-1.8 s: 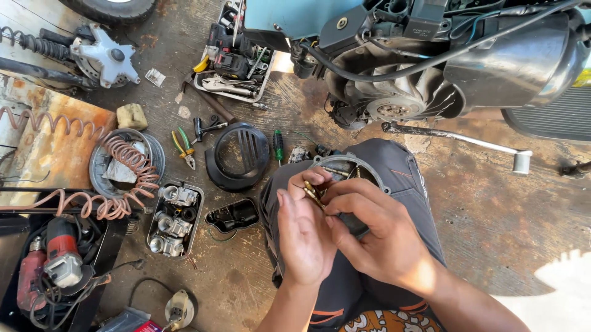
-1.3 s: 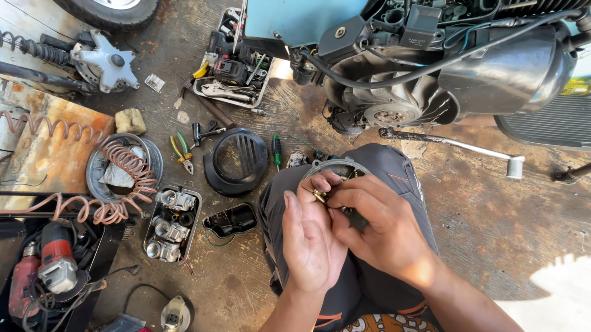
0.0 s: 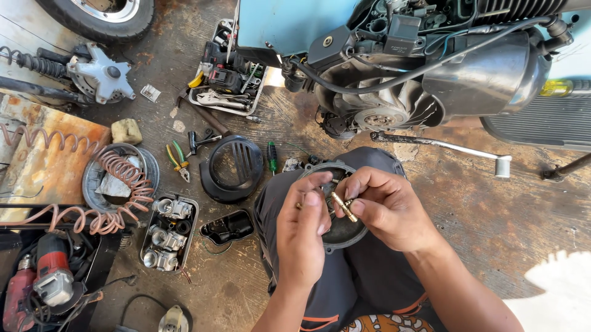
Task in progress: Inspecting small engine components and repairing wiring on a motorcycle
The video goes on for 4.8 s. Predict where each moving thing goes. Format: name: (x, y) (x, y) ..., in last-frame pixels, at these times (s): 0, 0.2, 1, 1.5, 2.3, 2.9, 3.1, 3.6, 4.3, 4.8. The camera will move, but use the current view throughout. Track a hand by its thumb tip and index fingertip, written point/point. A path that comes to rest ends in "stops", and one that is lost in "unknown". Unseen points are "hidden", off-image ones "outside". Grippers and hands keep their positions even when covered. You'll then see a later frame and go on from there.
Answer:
handful of brass jet tubes: (342, 207) (339, 209) (338, 209) (337, 207) (333, 210) (331, 213) (333, 212) (280, 197) (278, 204) (274, 208)
tiny brass jet: (349, 202) (349, 205) (348, 202) (355, 201) (358, 208) (340, 213) hidden hidden hidden hidden
left hand: (314, 196)/(329, 177) (334, 203)/(343, 200) (332, 201)/(331, 198) (321, 199)/(319, 194) (319, 206)/(321, 197) (328, 209)/(328, 205) (328, 208)/(326, 204) (267, 189)/(269, 184) (266, 184)/(277, 184) (269, 184)/(277, 175)
right hand: (353, 211)/(352, 199) (351, 212)/(351, 200) (352, 207)/(350, 199) (361, 207)/(362, 198) (362, 217)/(371, 204) (344, 219)/(342, 220) (345, 202)/(340, 213) (364, 182)/(376, 170) (355, 182)/(362, 174) (355, 178)/(360, 172)

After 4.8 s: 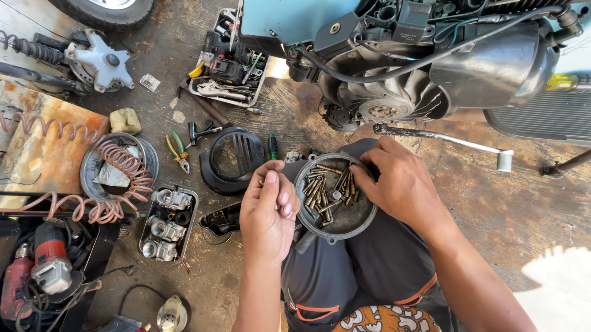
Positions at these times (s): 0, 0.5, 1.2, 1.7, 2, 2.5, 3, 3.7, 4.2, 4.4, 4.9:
round metal cover holding brass jets: (335, 196) (336, 197) (338, 198) (338, 198) (338, 198) (338, 198) (339, 199) (325, 191) (206, 188) (184, 225) (227, 282)
handful of brass jet tubes: (276, 198) (287, 198) (301, 197) (306, 210) (321, 212) (334, 210) (293, 194) (251, 196) (107, 283) (110, 318) hidden
left hand: (271, 174)/(280, 165) (282, 180)/(288, 158) (319, 202)/(305, 166) (316, 210)/(303, 178) (298, 201)/(302, 189) (332, 211)/(333, 210) (288, 195)/(291, 189) (248, 202)/(246, 195) (105, 282)/(102, 276) (111, 325)/(106, 315) (198, 324)/(196, 314)
right hand: (358, 169)/(363, 163) (358, 171)/(363, 163) (341, 217)/(339, 200) (345, 215)/(343, 207) (350, 218)/(348, 207) (354, 216)/(352, 205) (364, 171)/(369, 156) (342, 159)/(347, 152) (205, 157)/(217, 150) (180, 201)/(190, 190) (219, 269)/(226, 261)

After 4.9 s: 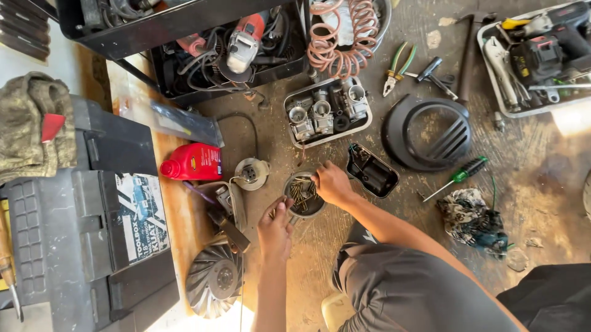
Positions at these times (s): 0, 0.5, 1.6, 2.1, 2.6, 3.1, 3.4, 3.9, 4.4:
thin green wire: hidden hidden (312, 172) (550, 193) (559, 205) (565, 214) stops
dirty rag: (473, 221) (473, 221) (473, 221) (473, 221) (473, 221) (477, 218) (554, 223) (557, 265) (423, 239)
left hand: (280, 206)/(283, 196) (287, 203)/(291, 198) (309, 181)/(315, 181) (431, 134)/(443, 134) (577, 149)/(568, 150) (542, 171)/(528, 175) (536, 169)/(522, 175) (546, 174)/(525, 178) (512, 188)/(496, 191)
right hand: (311, 178)/(320, 180) (308, 185)/(316, 186) (335, 170)/(333, 167) (543, 146)/(548, 137) (499, 198)/(489, 190) (468, 214)/(471, 229) (560, 219)/(559, 236) (548, 251)/(552, 270) (442, 234)/(456, 247)

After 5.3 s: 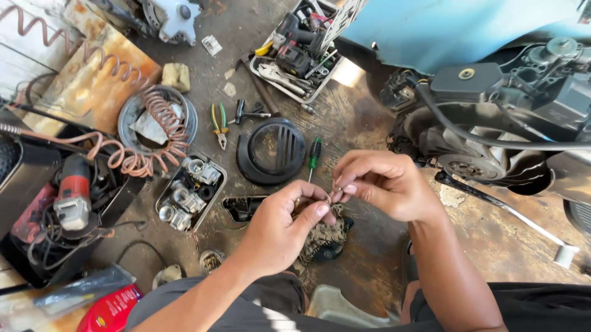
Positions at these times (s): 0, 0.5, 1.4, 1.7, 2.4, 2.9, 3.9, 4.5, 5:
handful of brass jet tubes: (325, 201) (318, 212) (339, 228) (345, 231) (345, 230) (325, 214) (323, 208) (322, 214) (326, 246)
tiny brass jet: (338, 190) (341, 205) (351, 228) (354, 234) (355, 233) (352, 212) (328, 211) (327, 214) (330, 245)
left hand: (320, 209)/(326, 204) (331, 218)/(331, 205) (343, 227)/(337, 220) (348, 231)/(339, 226) (346, 229)/(337, 225) (347, 219)/(335, 211) (313, 196)/(317, 187) (313, 202)/(309, 185) (321, 228)/(312, 218)
right hand: (348, 190)/(344, 186) (350, 211)/(351, 205) (356, 232)/(358, 227) (359, 235)/(359, 232) (358, 234)/(359, 232) (351, 225)/(355, 209) (329, 220)/(334, 211) (326, 221)/(328, 212) (328, 251)/(334, 241)

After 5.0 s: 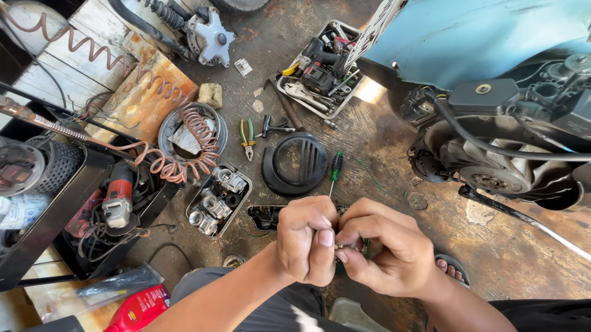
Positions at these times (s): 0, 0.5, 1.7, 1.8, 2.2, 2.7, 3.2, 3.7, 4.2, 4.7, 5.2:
handful of brass jet tubes: (336, 246) (333, 255) (323, 197) (322, 211) hidden hidden hidden (283, 233) (258, 206) (241, 186) (237, 171)
green and yellow pliers: (248, 140) (248, 140) (248, 140) (248, 140) (248, 140) (248, 140) (248, 140) (248, 140) (248, 140) (244, 141) (259, 129)
left hand: (332, 230)/(324, 219) (332, 242)/(323, 225) (314, 203)/(313, 201) (311, 217)/(311, 210) (322, 224)/(321, 228) (333, 236)/(334, 235) (310, 227)/(310, 224) (276, 240)/(273, 241) (233, 189)/(238, 189) (239, 190)/(243, 191) (231, 174)/(240, 172)
right hand: (338, 253)/(344, 243) (334, 262)/(339, 254) (337, 192)/(335, 188) (339, 205)/(340, 202) (341, 229)/(340, 228) (345, 225)/(344, 223) (348, 228)/(347, 225) (317, 184)/(314, 189) (258, 151)/(248, 146) (250, 152)/(248, 152) (265, 133)/(260, 130)

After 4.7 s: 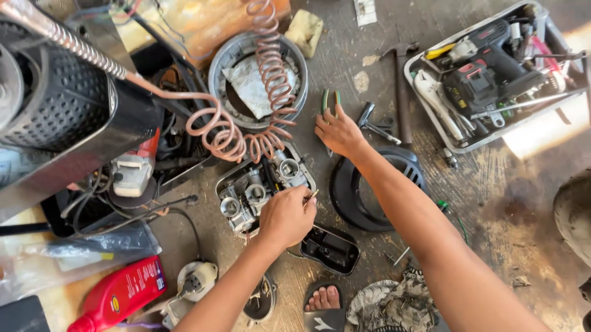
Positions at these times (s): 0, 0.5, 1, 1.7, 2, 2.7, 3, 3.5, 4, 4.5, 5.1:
handful of brass jet tubes: (312, 195) (349, 214) outside outside outside outside outside outside outside outside outside
green and yellow pliers: (331, 118) (457, 204) outside outside outside outside outside outside outside outside outside
left hand: (310, 203)/(310, 200) (344, 221)/(347, 211) outside outside outside outside outside outside outside outside outside
right hand: (322, 129)/(320, 127) (430, 185)/(412, 163) outside outside outside outside outside outside outside outside outside

